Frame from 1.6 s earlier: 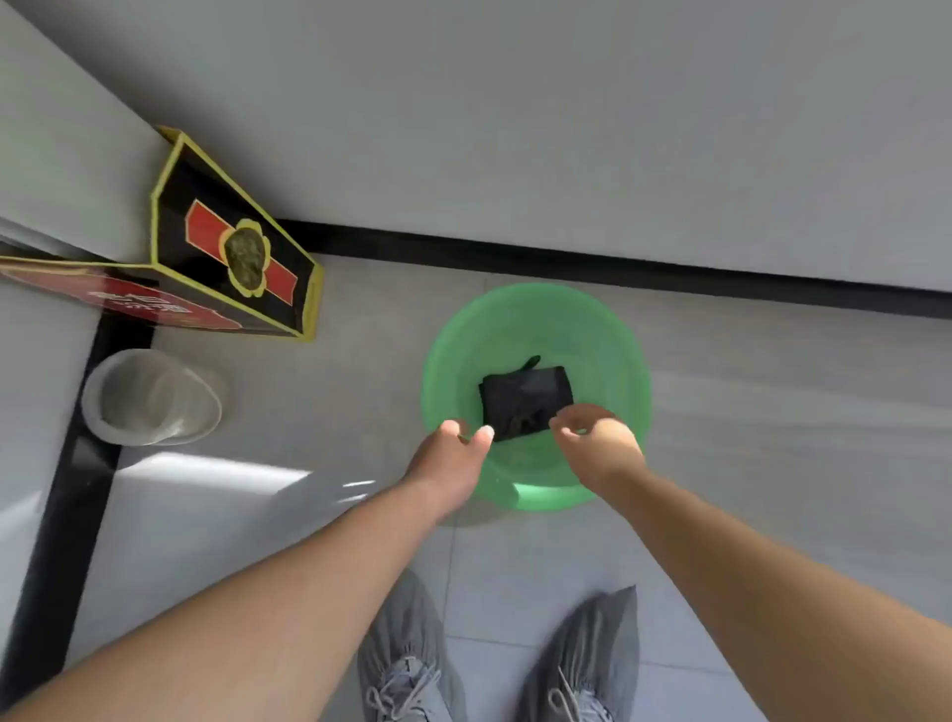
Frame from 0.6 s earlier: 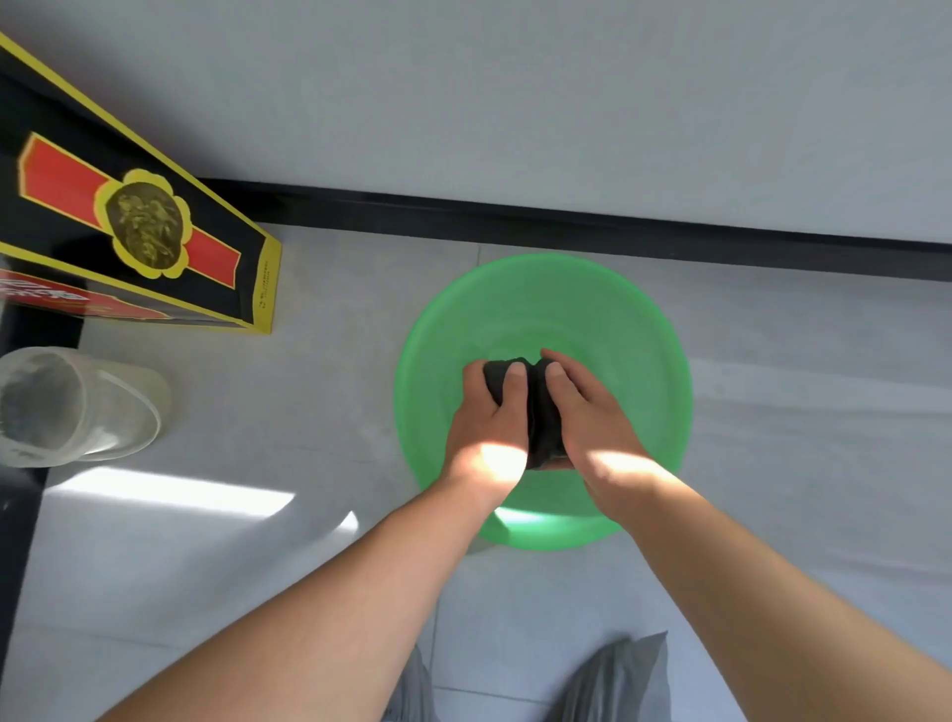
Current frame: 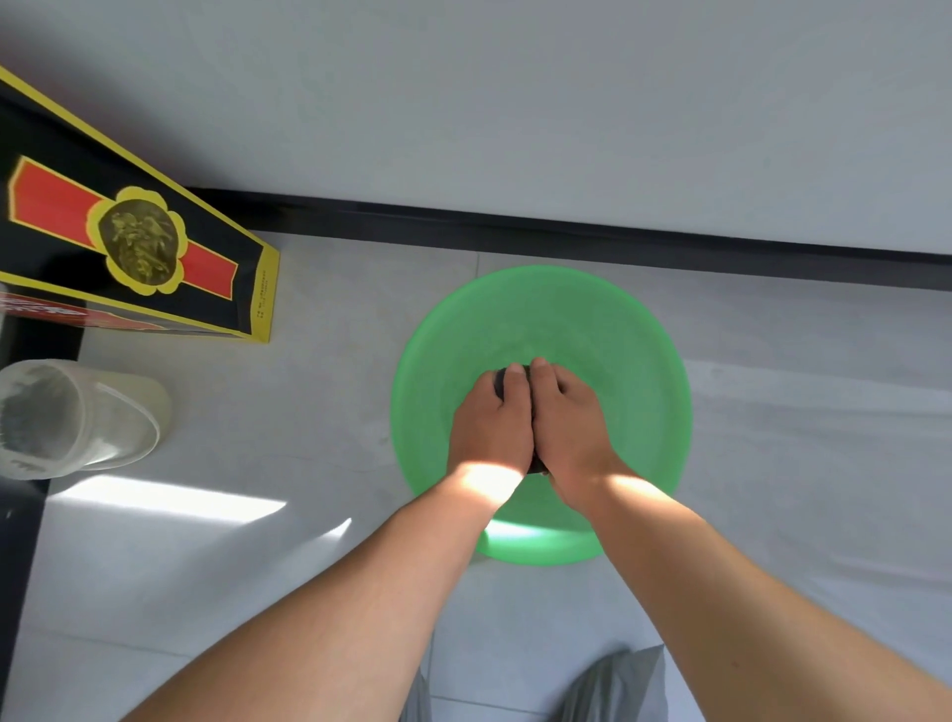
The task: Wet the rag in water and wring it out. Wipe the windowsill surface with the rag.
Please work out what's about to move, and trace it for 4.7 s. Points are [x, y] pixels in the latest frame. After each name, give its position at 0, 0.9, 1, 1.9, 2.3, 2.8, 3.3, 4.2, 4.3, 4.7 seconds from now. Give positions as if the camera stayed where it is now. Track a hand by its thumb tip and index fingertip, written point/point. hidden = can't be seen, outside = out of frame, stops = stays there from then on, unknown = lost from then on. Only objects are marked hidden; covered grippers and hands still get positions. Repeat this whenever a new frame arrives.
dark gray rag: [528, 408] [527, 418] [526, 416] [519, 409] [518, 416] [522, 413] [521, 437] hidden hidden hidden
left hand: [513, 361]/[527, 387] [509, 359]/[525, 402] [507, 359]/[529, 398] [508, 371]/[508, 406] [497, 364]/[513, 409] [504, 367]/[507, 383] [506, 358]/[480, 348] unknown
right hand: [529, 363]/[511, 392] [523, 355]/[504, 399] [522, 359]/[504, 395] [528, 367]/[512, 395] [512, 378]/[522, 401] [544, 369]/[523, 366] [590, 370]/[587, 279] unknown

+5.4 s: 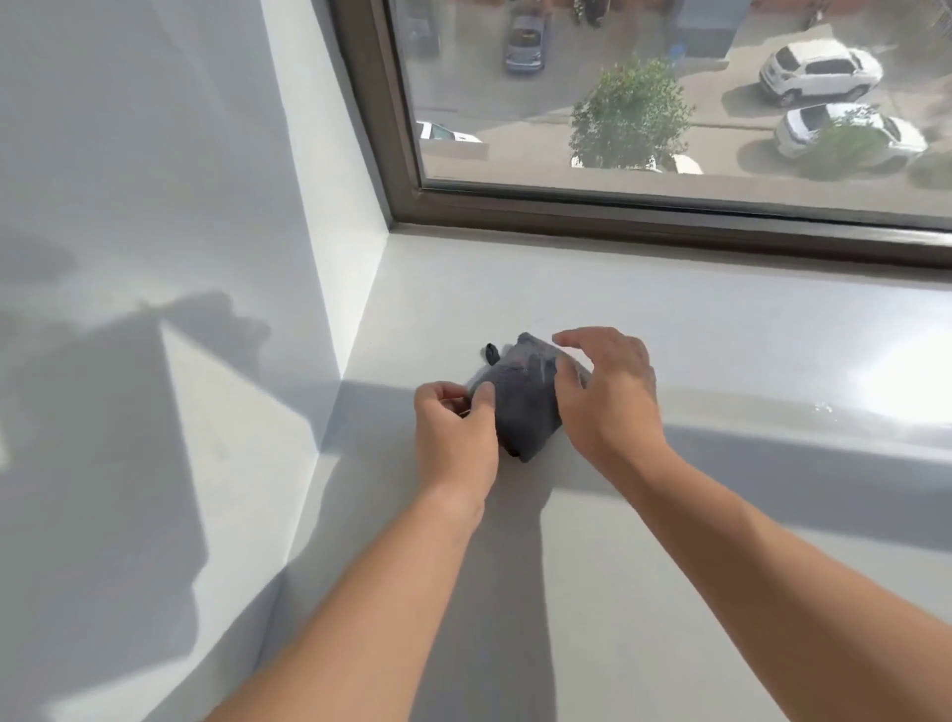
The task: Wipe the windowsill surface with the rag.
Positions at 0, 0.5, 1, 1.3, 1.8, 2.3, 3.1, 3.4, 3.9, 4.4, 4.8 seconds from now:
dark gray rag: [525, 395] [506, 324] [458, 263] [409, 267] [451, 274] [432, 303] [549, 335] [465, 340] [455, 379] [462, 400] [388, 418]
left hand: [490, 382]/[468, 390] [425, 392]/[409, 364] [426, 400]/[407, 359] [428, 399]/[405, 357] [426, 399]/[407, 366] [409, 425]/[388, 399] [423, 447]/[389, 409] [420, 450]/[393, 406] [418, 506]/[401, 459] [388, 513]/[371, 473] [415, 555]/[366, 502]
right hand: [566, 360]/[552, 340] [470, 350]/[494, 292] [433, 286]/[444, 240] [372, 289]/[391, 246] [416, 296]/[433, 250] [397, 327]/[409, 277] [518, 359]/[533, 308] [437, 367]/[444, 314] [427, 409]/[430, 352] [434, 424]/[435, 371] [356, 450]/[357, 395]

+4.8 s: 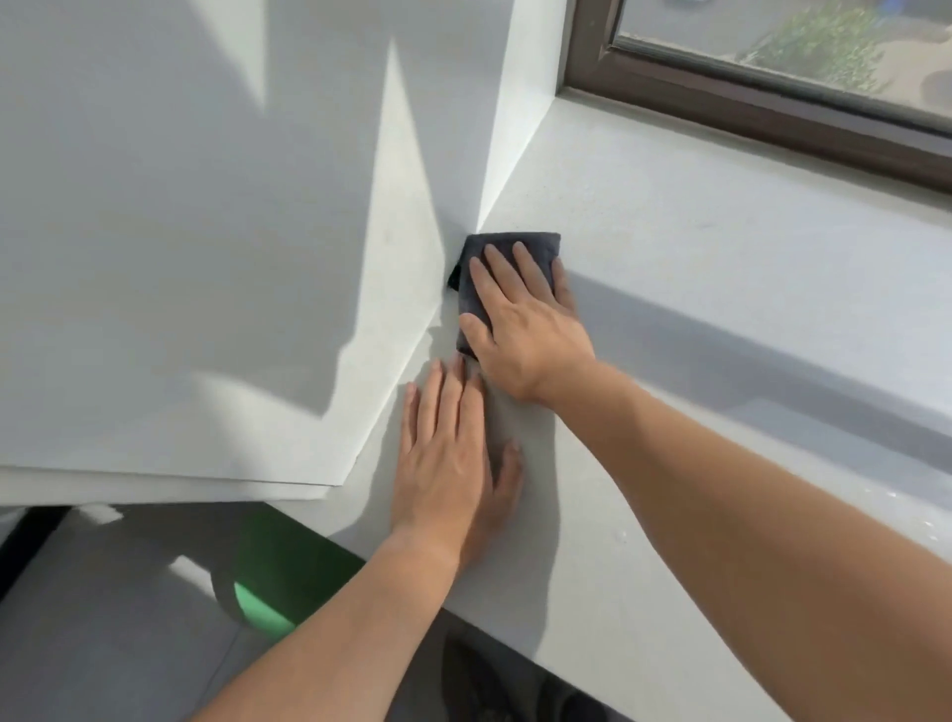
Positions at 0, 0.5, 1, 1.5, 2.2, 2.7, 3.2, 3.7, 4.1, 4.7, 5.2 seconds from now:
dark gray rag: [510, 293] [526, 320] [534, 336] [483, 336] [536, 369] [489, 376] [476, 412] [512, 455] [507, 499] [415, 481] [421, 531]
left hand: [507, 438]/[466, 373] [505, 442]/[470, 381] [486, 439]/[472, 385] [451, 466]/[432, 420] [453, 485]/[421, 430] [448, 503]/[405, 444] [430, 528]/[394, 465] [441, 525]/[394, 466] [517, 605]/[433, 586] [578, 596]/[494, 581] [575, 598]/[469, 616]
right hand: [471, 316]/[482, 261] [488, 338]/[497, 282] [497, 358]/[508, 300] [448, 363]/[454, 304] [506, 399]/[511, 335] [457, 401]/[463, 340] [446, 443]/[449, 376] [499, 497]/[479, 428] [524, 545]/[467, 495] [429, 525]/[367, 478] [441, 576]/[374, 539]

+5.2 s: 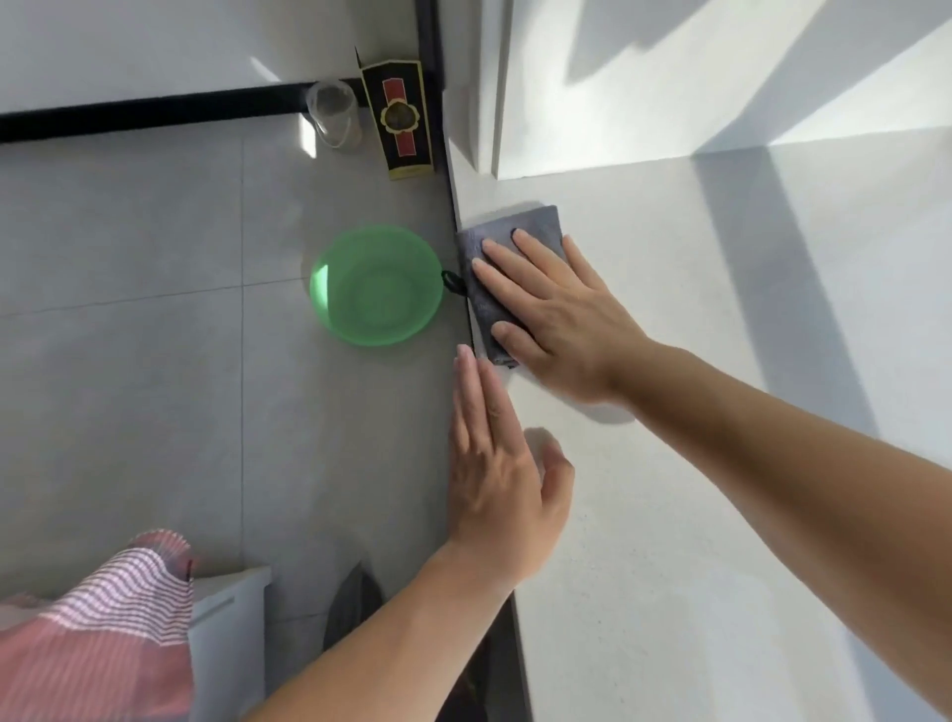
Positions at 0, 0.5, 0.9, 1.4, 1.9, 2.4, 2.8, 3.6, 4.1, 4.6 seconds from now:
dark gray rag: [516, 284] [582, 307] [786, 382] outside outside outside outside outside outside [902, 657]
left hand: [552, 443]/[480, 365] [534, 441]/[490, 366] [659, 356]/[666, 307] [844, 333]/[858, 300] [881, 380]/[911, 347] [896, 418]/[929, 380] [901, 437]/[944, 393] [818, 463]/[866, 414] [769, 402]/[804, 391] [741, 384]/[788, 368]
right hand: [497, 319]/[482, 258] [560, 341]/[550, 276] [730, 384]/[769, 340] outside outside outside outside [936, 584]/outside [919, 667]/outside [847, 607]/[920, 612]

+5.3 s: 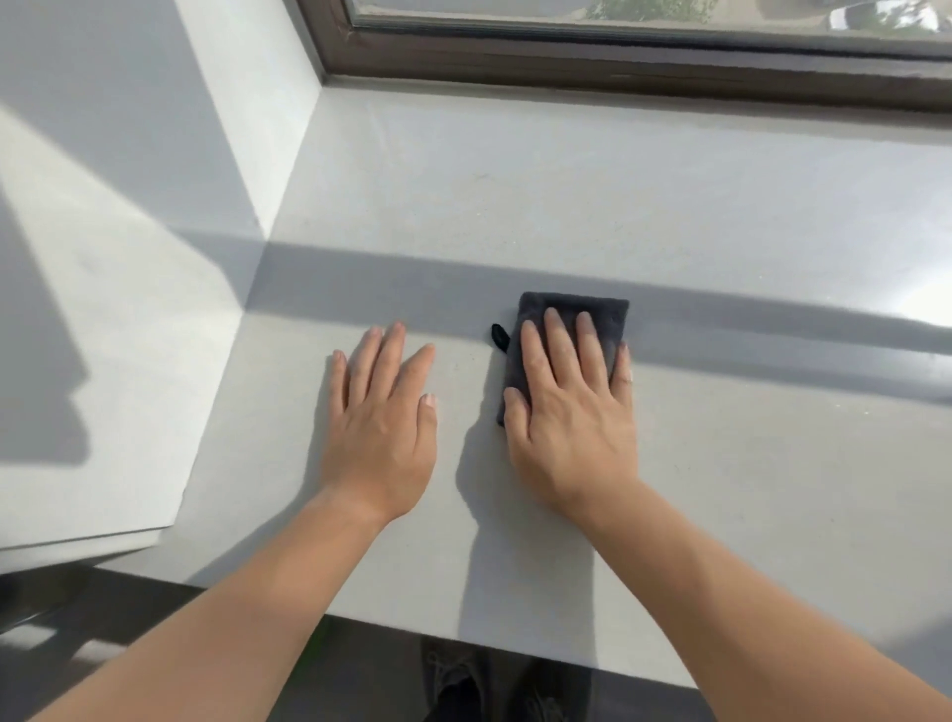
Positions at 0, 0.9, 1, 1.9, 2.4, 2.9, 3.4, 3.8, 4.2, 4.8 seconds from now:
dark gray rag: [565, 362] [585, 401] [453, 428] [492, 516] [555, 482] [555, 434] [592, 336] [600, 260] [673, 231] [618, 172]
left hand: [420, 392]/[422, 343] [389, 372]/[399, 325] [386, 369]/[397, 328] [374, 426]/[375, 381] [481, 404]/[483, 355] [480, 395]/[480, 334] [477, 364]/[473, 341] [492, 318]/[478, 265] [517, 315]/[497, 288] [563, 220]/[544, 166]
right hand: [520, 386]/[541, 322] [527, 422]/[562, 356] [418, 464]/[436, 391] [441, 542]/[476, 471] [512, 503]/[539, 433] [513, 472]/[527, 401] [547, 358]/[566, 302] [559, 276]/[582, 225] [629, 242]/[653, 198] [591, 184]/[600, 142]

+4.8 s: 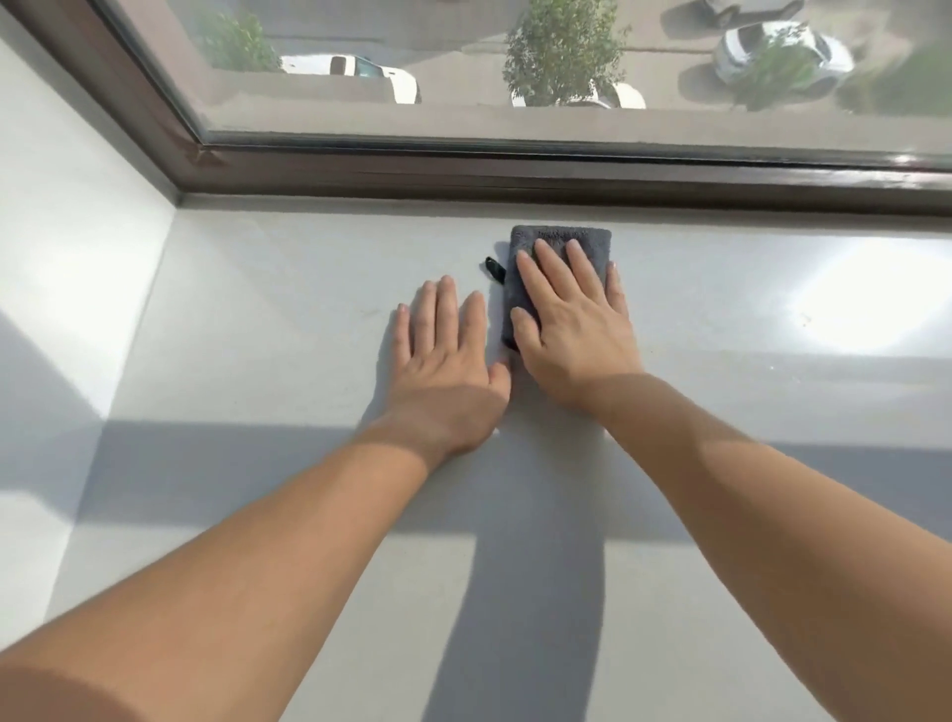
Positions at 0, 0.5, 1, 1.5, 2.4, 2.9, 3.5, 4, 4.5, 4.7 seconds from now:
dark gray rag: [556, 289] [545, 253] [636, 258] [689, 270] [775, 335] [817, 374] [781, 491] [737, 632] outside outside
left hand: [497, 351]/[468, 284] [501, 343]/[470, 271] [486, 331]/[458, 263] [597, 376]/[558, 310] [616, 410]/[581, 339] [638, 555]/[598, 469] [616, 565]/[581, 476] [612, 624]/[588, 538] [621, 698]/[592, 583] [648, 708]/[612, 593]
right hand: [526, 307]/[531, 250] [515, 277]/[511, 222] [618, 278]/[611, 221] [669, 291]/[662, 231] [752, 356]/[743, 294] [782, 392]/[782, 328] [744, 527]/[741, 444] [708, 681]/[692, 577] outside outside/[819, 666]

